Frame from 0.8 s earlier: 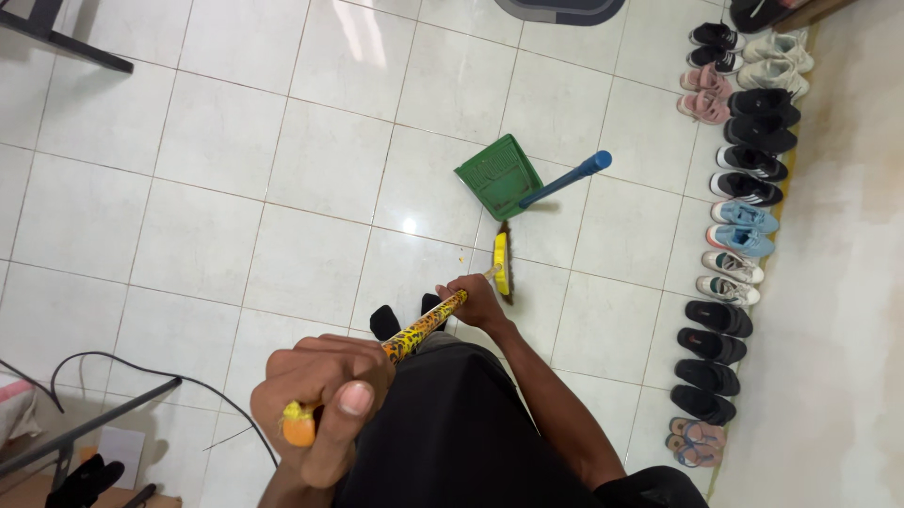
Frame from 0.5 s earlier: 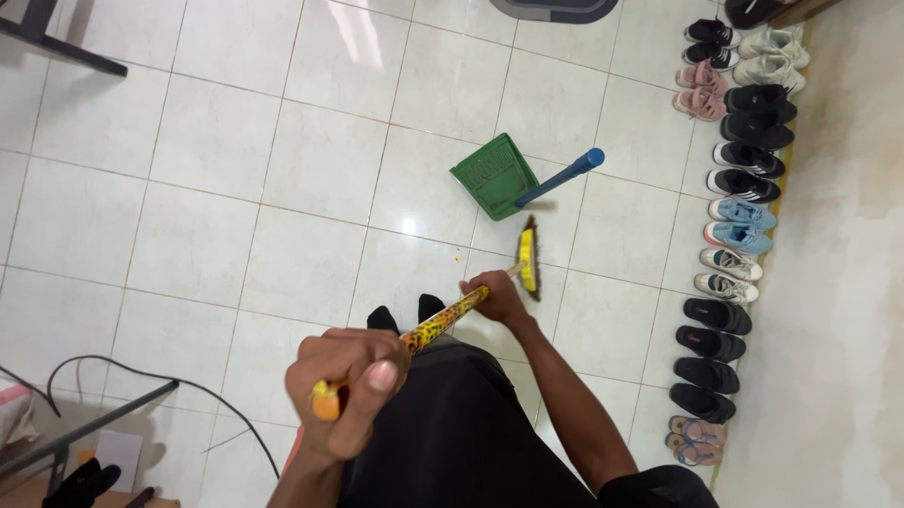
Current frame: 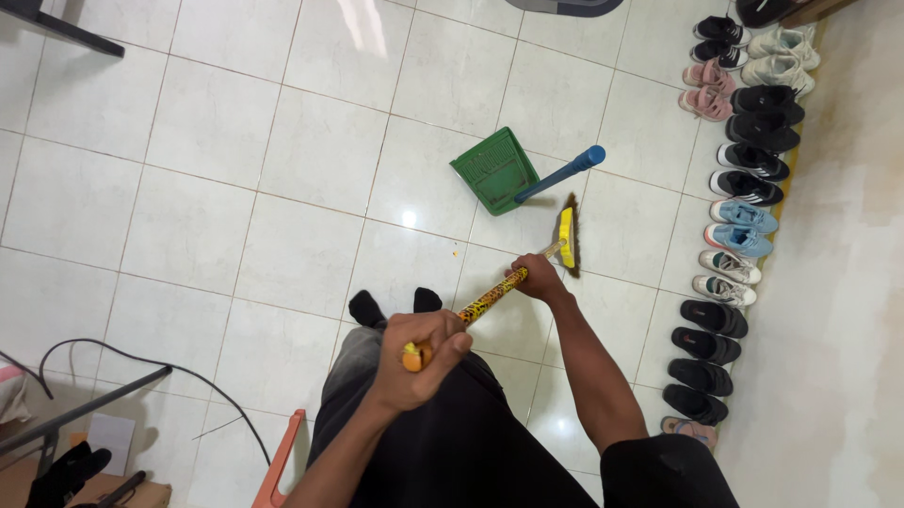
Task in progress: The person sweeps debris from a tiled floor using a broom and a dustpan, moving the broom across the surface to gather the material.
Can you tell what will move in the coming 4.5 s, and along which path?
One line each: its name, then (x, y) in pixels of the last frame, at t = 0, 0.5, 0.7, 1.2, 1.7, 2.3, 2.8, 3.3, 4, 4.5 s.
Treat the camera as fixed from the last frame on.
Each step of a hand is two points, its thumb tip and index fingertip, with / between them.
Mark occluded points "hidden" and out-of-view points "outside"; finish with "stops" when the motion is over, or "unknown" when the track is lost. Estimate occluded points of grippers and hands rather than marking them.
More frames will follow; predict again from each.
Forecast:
yellow broom with patterned handle: (504, 286) (494, 295) (480, 299) (420, 298) (345, 266) (284, 227) (342, 252) (394, 241) (422, 237) (407, 258)
left hand: (465, 336)/(428, 363) (478, 347)/(438, 372) (461, 342)/(419, 376) (367, 338)/(336, 373) (248, 303)/(208, 334) (49, 196)/(25, 228) (220, 195)/(182, 227) (339, 216)/(285, 249) (436, 268)/(371, 287) (305, 265)/(246, 303)
right hand: (505, 273)/(520, 280) (486, 280)/(498, 280) (473, 285)/(486, 286) (423, 289)/(439, 292) (367, 265)/(385, 270) (338, 235)/(356, 250) (382, 261)/(394, 266) (404, 245)/(415, 256) (410, 223)/(430, 241) (398, 242)/(416, 269)

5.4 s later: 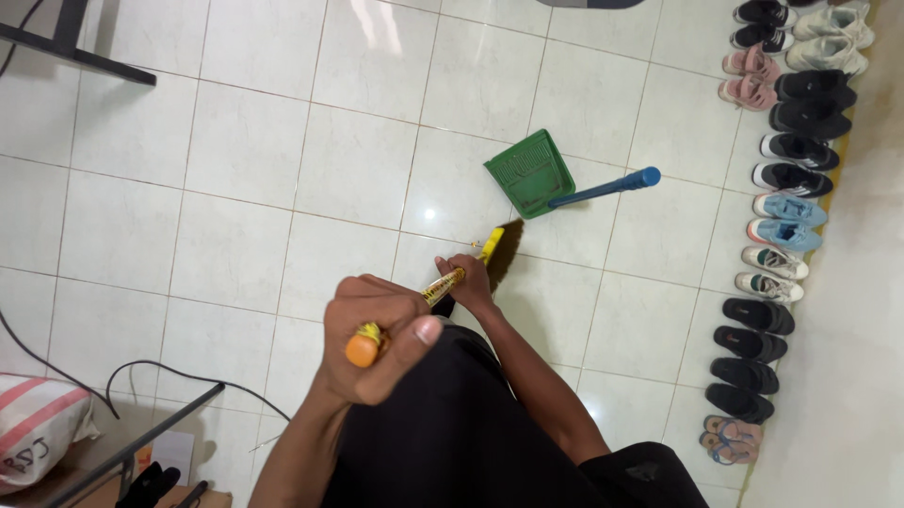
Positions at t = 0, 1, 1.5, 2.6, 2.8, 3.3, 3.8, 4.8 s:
yellow broom with patterned handle: (446, 282) (345, 211) (320, 228) (288, 188) (271, 195) (344, 255) (360, 240) (399, 233)
left hand: (428, 316)/(372, 353) (193, 231)/(137, 266) (103, 160)/(83, 200) (136, 216)/(68, 209) outside (186, 203)/(154, 219) (271, 245)/(221, 262) (369, 309)/(328, 296)
right hand: (436, 260)/(455, 279) (369, 199)/(390, 223) (360, 231)/(375, 254) (333, 183)/(350, 208) (326, 195)/(345, 221) (379, 252)/(392, 277) (385, 227)/(394, 250) (395, 223)/(413, 231)

